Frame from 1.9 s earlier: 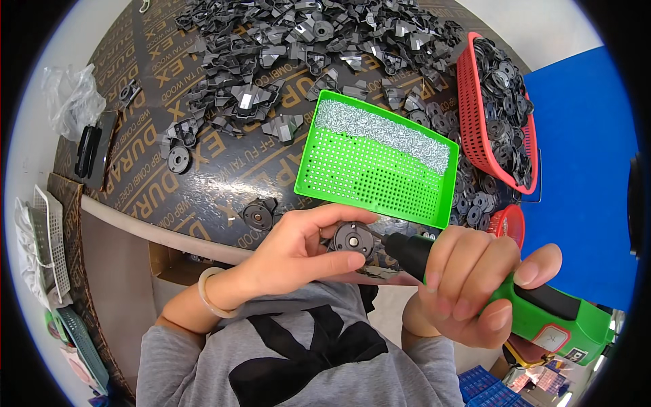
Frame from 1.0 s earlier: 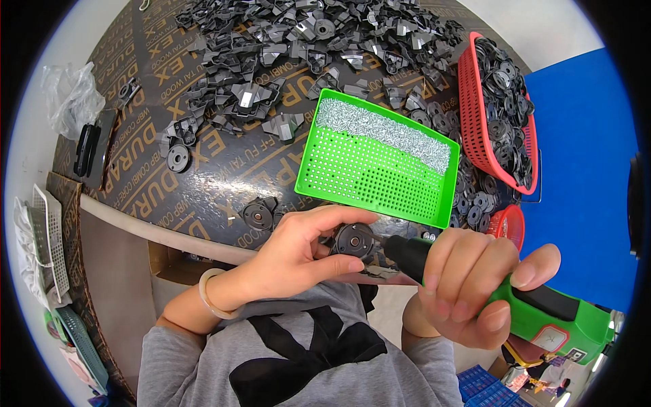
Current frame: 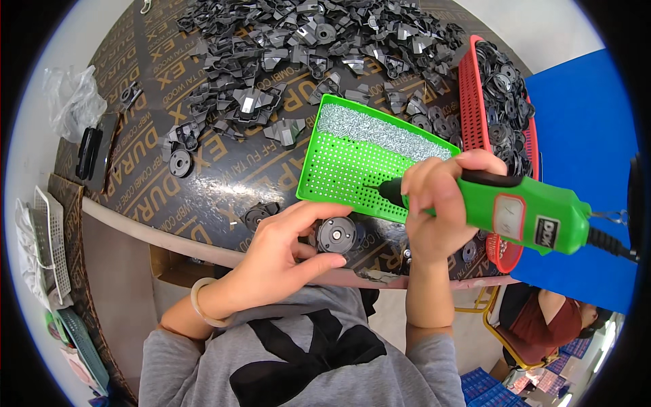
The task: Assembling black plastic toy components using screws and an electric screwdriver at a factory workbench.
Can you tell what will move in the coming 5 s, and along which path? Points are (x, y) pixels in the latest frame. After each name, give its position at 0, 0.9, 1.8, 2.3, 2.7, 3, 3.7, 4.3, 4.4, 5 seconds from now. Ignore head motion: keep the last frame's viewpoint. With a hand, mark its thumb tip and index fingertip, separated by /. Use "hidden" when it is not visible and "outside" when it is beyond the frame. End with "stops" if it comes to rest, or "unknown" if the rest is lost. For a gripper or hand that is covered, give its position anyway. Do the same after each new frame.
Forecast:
green electric screwdriver: (483, 207) (517, 254) (491, 324) (495, 325) (496, 326) (520, 280) (474, 206) (472, 208) (488, 225) (481, 311)
black plastic disc assembly: (337, 235) (337, 223) (347, 231) (346, 240) (216, 261) (163, 267) hidden hidden hidden hidden
black plastic disc assembly: (259, 217) (259, 217) (259, 217) (259, 217) (259, 217) (259, 217) (255, 223) (306, 234) (314, 233) (329, 234)
left hand: (340, 260)/(344, 209) (342, 250)/(345, 199) (345, 256)/(354, 206) (341, 263)/(355, 213) (264, 316)/(275, 275) (171, 294)/(169, 266) (258, 227)/(258, 197) (308, 235)/(307, 200) (316, 236)/(316, 190) (334, 254)/(343, 207)
right hand: (442, 172)/(471, 156) (508, 245)/(530, 204) (461, 345)/(502, 292) (424, 343)/(484, 299) (479, 365)/(520, 300) (528, 280)/(540, 240) (422, 176)/(451, 161) (420, 177)/(452, 163) (445, 193)/(476, 173) (454, 325)/(492, 269)

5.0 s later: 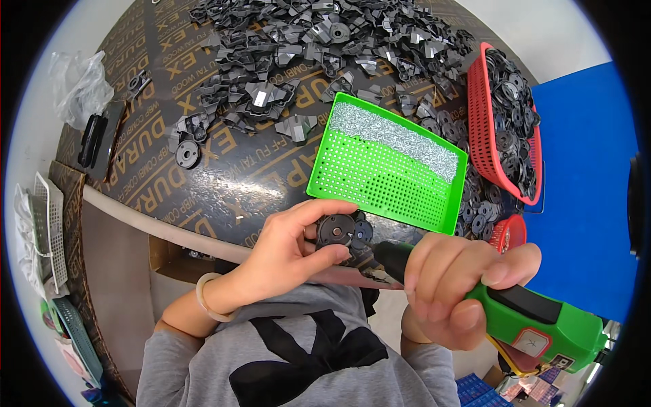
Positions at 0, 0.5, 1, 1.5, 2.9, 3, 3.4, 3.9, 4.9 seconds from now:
green electric screwdriver: (493, 308) (495, 305) (487, 312) (493, 235) (504, 314) (504, 315) (497, 314) (498, 311) (515, 326)
black plastic disc assembly: (337, 232) (340, 236) (336, 246) (327, 232) (350, 248) stops
left hand: (341, 253)/(351, 206) (342, 257)/(353, 210) (335, 267)/(347, 224) (333, 258)/(340, 210) (352, 271)/(362, 225) (351, 271)/(362, 226) (344, 272)/(359, 227) (346, 271)/(358, 224) (341, 234)/(356, 227)
right hand: (468, 322)/(504, 269) (464, 318)/(498, 271) (403, 325)/(468, 290) (450, 211)/(479, 191) (482, 328)/(512, 278) (463, 329)/(510, 278) (466, 329)/(502, 279) (469, 330)/(505, 281) (501, 352)/(536, 304)

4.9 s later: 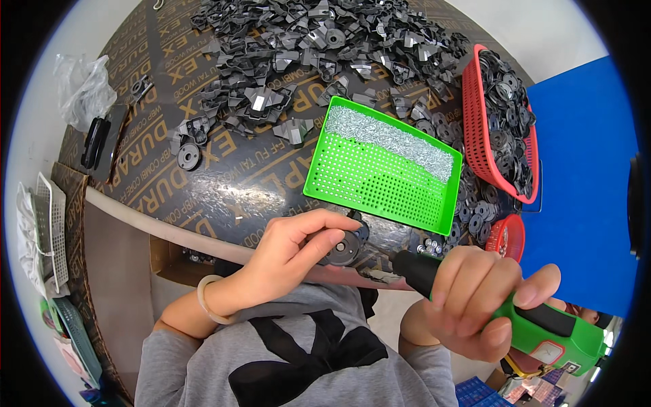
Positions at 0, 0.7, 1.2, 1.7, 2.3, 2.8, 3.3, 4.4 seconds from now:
green electric screwdriver: (509, 315) (498, 315) (498, 314) (492, 312) (509, 295) (479, 219) (488, 229) (489, 322)
black plastic disc assembly: (342, 247) (351, 251) (352, 253) (351, 253) (359, 253) (325, 215) (327, 216) (352, 235)
left hand: (337, 233)/(352, 226) (350, 280)/(365, 227) (352, 278)/(367, 228) (354, 274)/(365, 230) (353, 272)/(370, 226) (327, 242)/(332, 190) (333, 241)/(335, 189) (351, 259)/(358, 215)
right hand: (496, 342)/(529, 293) (479, 337)/(515, 292) (475, 339)/(516, 290) (466, 334)/(501, 287) (493, 322)/(526, 264) (430, 189)/(460, 176) (440, 201)/(472, 184) (436, 340)/(496, 302)

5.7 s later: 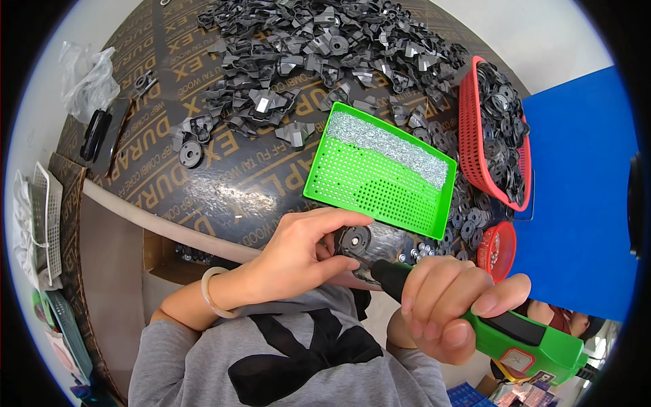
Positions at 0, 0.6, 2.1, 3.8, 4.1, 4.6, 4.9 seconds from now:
green electric screwdriver: (486, 322) (479, 326) (519, 269) (473, 225) (502, 248) (500, 279) (498, 283)
black plastic disc assembly: hidden hidden (350, 240) (325, 234) (332, 234) (342, 241) (344, 242)
left hand: (351, 263)/(372, 220) (346, 263)/(366, 214) (339, 259)/(358, 234) (323, 262)/(329, 236) (332, 257)/(335, 237) (340, 261)/(345, 243) (342, 262)/(348, 243)
right hand: (432, 337)/(492, 303) (426, 331)/(475, 293) (514, 258)/(531, 222) (411, 200)/(442, 183) (474, 235)/(500, 201) (488, 299)/(512, 250) (483, 301)/(508, 254)

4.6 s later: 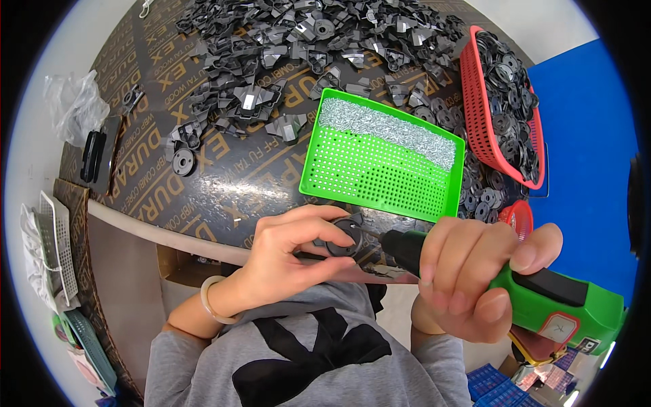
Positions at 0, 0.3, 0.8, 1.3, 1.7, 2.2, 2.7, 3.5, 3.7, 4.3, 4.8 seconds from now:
green electric screwdriver: (514, 288) (515, 295) (512, 289) (520, 261) (481, 212) (522, 264) (503, 299) (497, 301) (497, 302) (504, 293) (484, 219)
black plastic disc assembly: (344, 237) (346, 238) (347, 241) (332, 228) (323, 221) (330, 222) (348, 230) (352, 232) (353, 234) (350, 243) (318, 226)
left hand: (344, 258)/(348, 238) (346, 259)/(350, 239) (347, 265)/(348, 249) (334, 250)/(331, 238) (328, 242)/(323, 186) (333, 242)/(334, 191) (342, 251)/(355, 200) (351, 255)/(358, 205) (352, 254)/(360, 207) (348, 260)/(355, 212) (328, 255)/(329, 203)
right hand: (498, 314)/(529, 251) (491, 316)/(525, 256) (477, 306)/(513, 262) (481, 248)/(520, 191) (404, 180)/(441, 160) (496, 252)/(531, 198) (458, 320)/(511, 257) (453, 325)/(501, 270) (454, 322)/(502, 269) (460, 320)/(509, 260) (411, 190)/(451, 170)

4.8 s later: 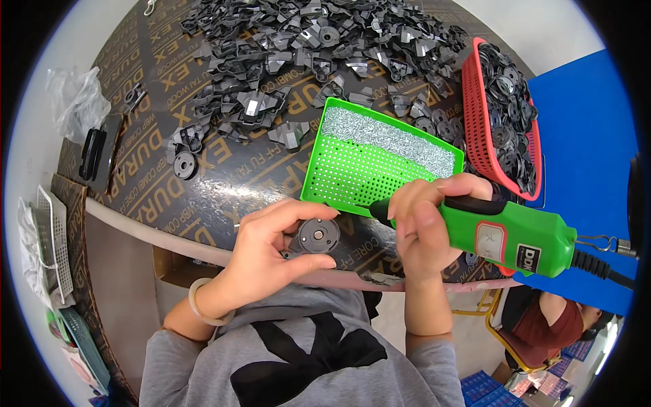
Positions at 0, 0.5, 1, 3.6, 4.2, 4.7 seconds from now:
green electric screwdriver: (480, 229) (486, 238) (496, 306) (563, 356) stops
black plastic disc assembly: (318, 235) (322, 230) (333, 235) (198, 248) hidden hidden
left hand: (327, 264)/(330, 212) (335, 255)/(327, 208) (345, 255)/(341, 212) (204, 257)/(202, 247) (204, 246)/(202, 237) (204, 243)/(207, 249)
right hand: (412, 203)/(451, 185) (427, 215)/(465, 194) (469, 325)/(510, 279) unknown

